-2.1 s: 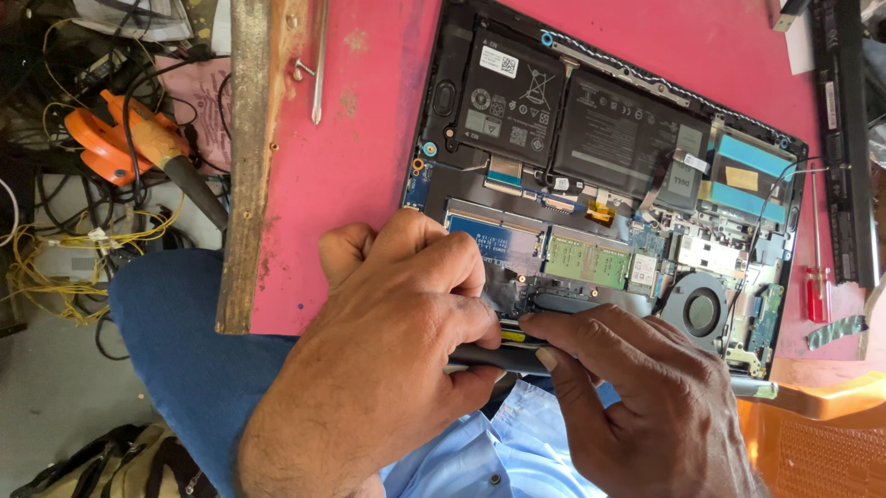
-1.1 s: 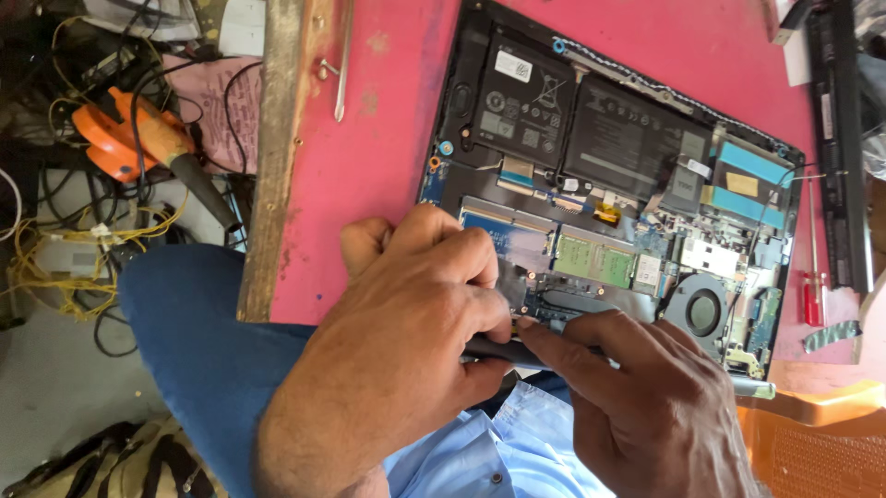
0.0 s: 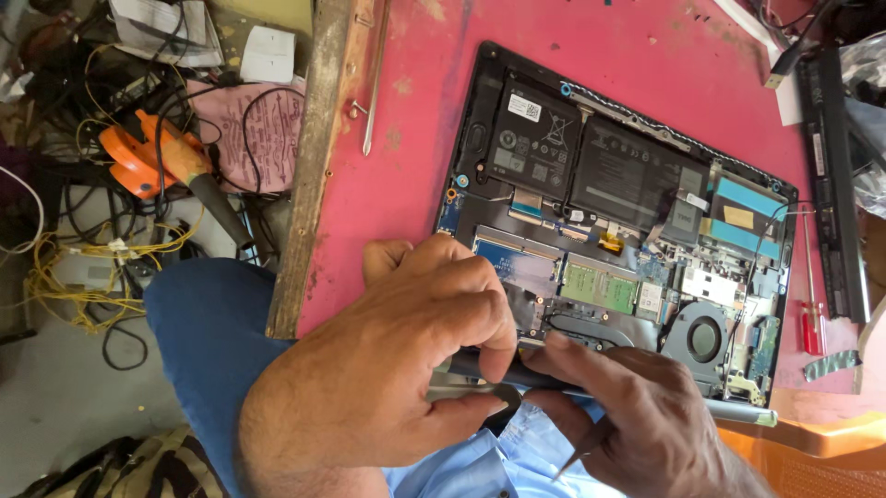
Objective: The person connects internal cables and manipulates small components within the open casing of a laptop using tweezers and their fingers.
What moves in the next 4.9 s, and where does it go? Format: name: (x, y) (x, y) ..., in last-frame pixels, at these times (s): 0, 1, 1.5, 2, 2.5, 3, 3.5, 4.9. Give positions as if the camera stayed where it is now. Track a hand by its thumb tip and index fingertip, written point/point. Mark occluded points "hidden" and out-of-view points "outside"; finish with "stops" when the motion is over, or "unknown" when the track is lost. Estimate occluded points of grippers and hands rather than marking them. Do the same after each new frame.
metal tweezers: (574, 457) (689, 389) (588, 360) (572, 352) (592, 338) (577, 341) (580, 363) (544, 423)
left hand: (495, 416)/(490, 369) (497, 424)/(493, 371) (503, 420)/(489, 374) (504, 426)/(489, 381) (504, 431)/(483, 379) (511, 418)/(476, 379) (478, 384)/(454, 354) (486, 390)/(501, 353)
right hand: (532, 402)/(566, 339) (627, 384)/(638, 356) (567, 374)/(569, 348) (551, 370)/(557, 345) (558, 353)/(566, 339) (553, 362)/(587, 346) (547, 374)/(554, 354) (543, 428)/(543, 415)

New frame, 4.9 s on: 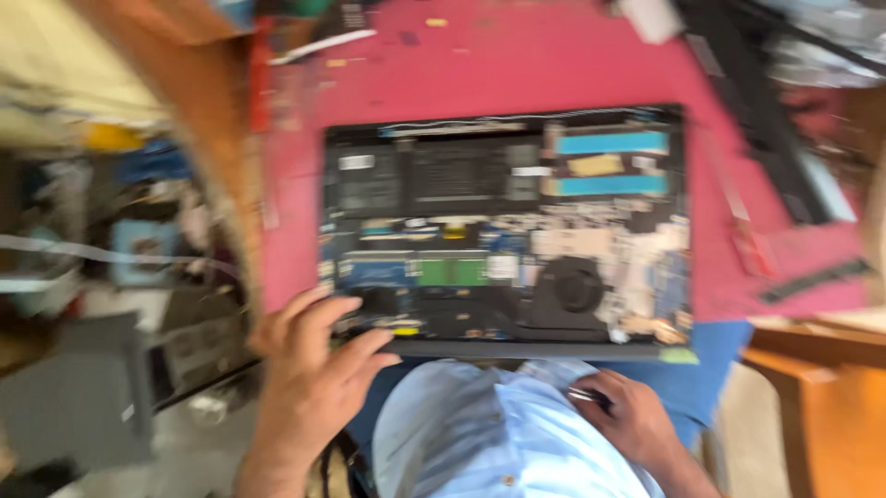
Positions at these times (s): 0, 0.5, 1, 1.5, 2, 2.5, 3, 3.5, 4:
metal tweezers: (588, 397) (817, 405) (707, 210) (729, 209) (728, 201) (733, 216) stops
left hand: (395, 366)/(385, 337) (363, 401)/(326, 393) (388, 407)/(352, 386) (384, 397)/(357, 371) (376, 390)/(352, 366) (377, 390)/(354, 364) (379, 387)/(356, 362) (329, 376)/(302, 353) (335, 369)/(335, 336)
right hand: (575, 401)/(576, 388) (816, 422)/(812, 389) (703, 230)/(718, 224) (719, 211)/(719, 205) (723, 234)/(719, 216) (714, 233)/(717, 212) (722, 229)/(721, 213) (784, 249)/(763, 235) (754, 333)/(741, 307)

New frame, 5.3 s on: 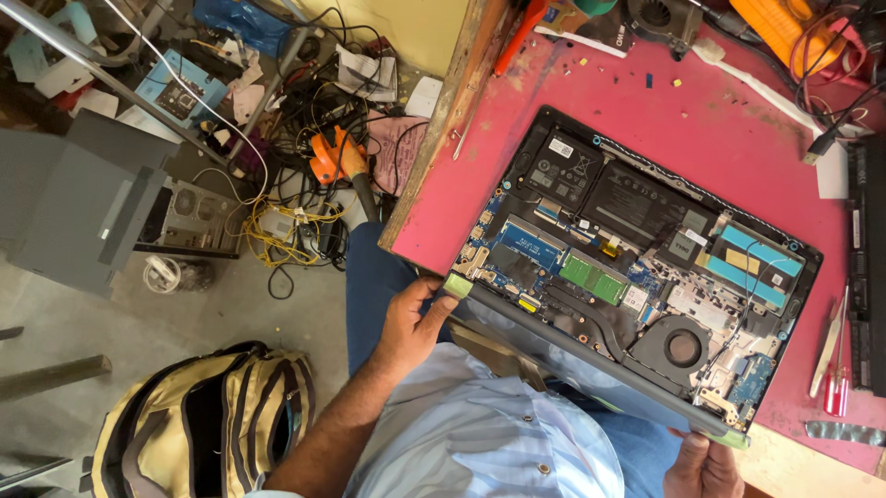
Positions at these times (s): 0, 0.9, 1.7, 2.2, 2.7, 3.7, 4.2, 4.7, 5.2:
open laptop: (637, 270) (642, 271) (642, 257) (643, 260) (595, 260) (682, 290) (649, 241) (640, 234) (640, 234)
small red-handled screwdriver: (839, 357) (839, 357) (839, 357) (839, 357) (839, 357) (684, 302) (577, 264) (562, 245) (571, 236)
left hand: (455, 299)/(454, 285) (456, 299)/(455, 288) (455, 305)/(436, 277) (459, 303)/(439, 278) (454, 309)/(437, 291) (490, 330)/(470, 287) (476, 306)/(466, 296) stops
right hand: (697, 426)/(699, 405) (682, 428)/(690, 415) (803, 472)/(798, 470) (831, 467)/(822, 456) outside (819, 365)/(855, 340) (591, 264)/(571, 262) (545, 241)/(545, 235) (535, 236)/(553, 220)

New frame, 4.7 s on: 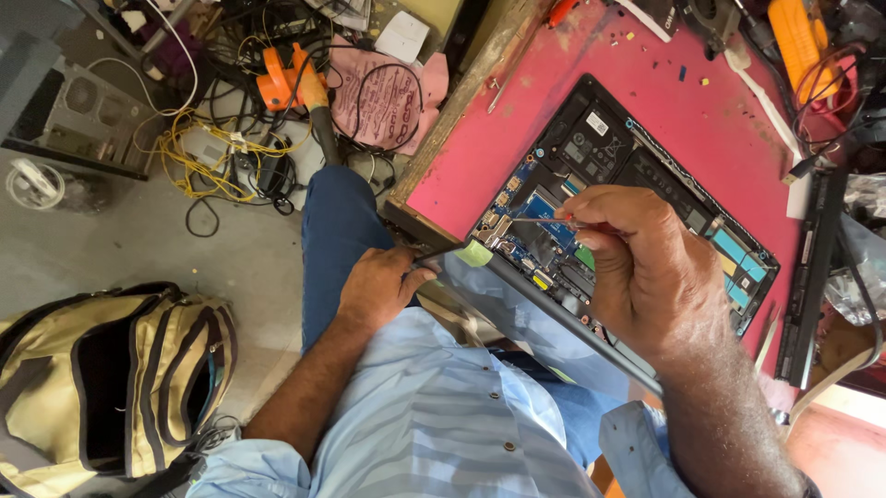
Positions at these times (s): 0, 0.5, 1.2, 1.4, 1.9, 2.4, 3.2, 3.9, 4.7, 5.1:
small red-handled screwdriver: (565, 221) (567, 212) (556, 217) (590, 217) (556, 242) (564, 247) (623, 266) (789, 375) (825, 363) (825, 363)
left hand: (433, 274)/(411, 266) (435, 274)/(414, 264) (435, 269)/(414, 257) (432, 268)/(414, 257) (431, 266)/(413, 254) (436, 267)/(414, 257) (433, 260)/(421, 256) (410, 264)/(407, 261) (425, 271)/(421, 262) (417, 267)/(418, 255)
right hand: (582, 214)/(589, 208) (562, 207)/(584, 192) (570, 218)/(591, 212) (595, 249)/(590, 219) (595, 264)/(569, 237) (574, 264)/(579, 235) (679, 302)/(682, 267) (775, 397)/(805, 392) (801, 373)/(839, 391) (801, 419)/(861, 455)

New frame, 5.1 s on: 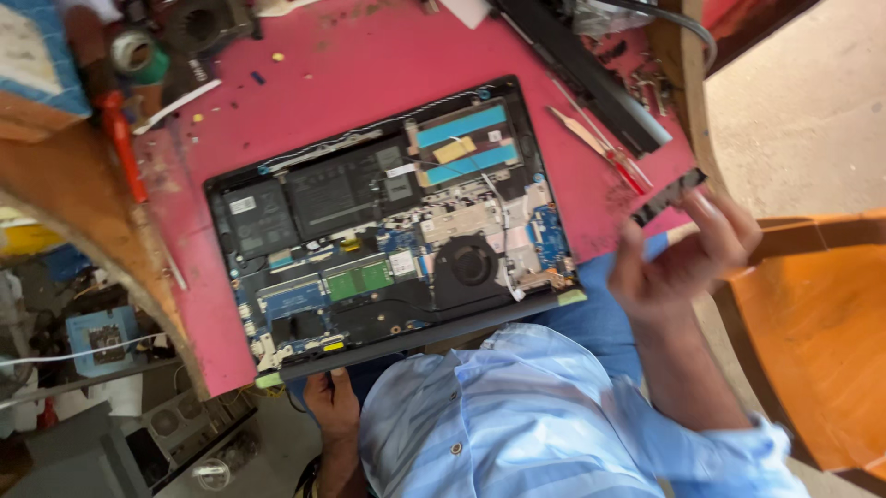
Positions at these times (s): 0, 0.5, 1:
open laptop: (390, 238) (395, 215) (414, 210)
left hand: (336, 362)/(337, 349) (305, 367)/(299, 347) (293, 360)/(295, 353)
right hand: (629, 218)/(698, 203) (578, 297)/(575, 273) (554, 289)/(551, 281)

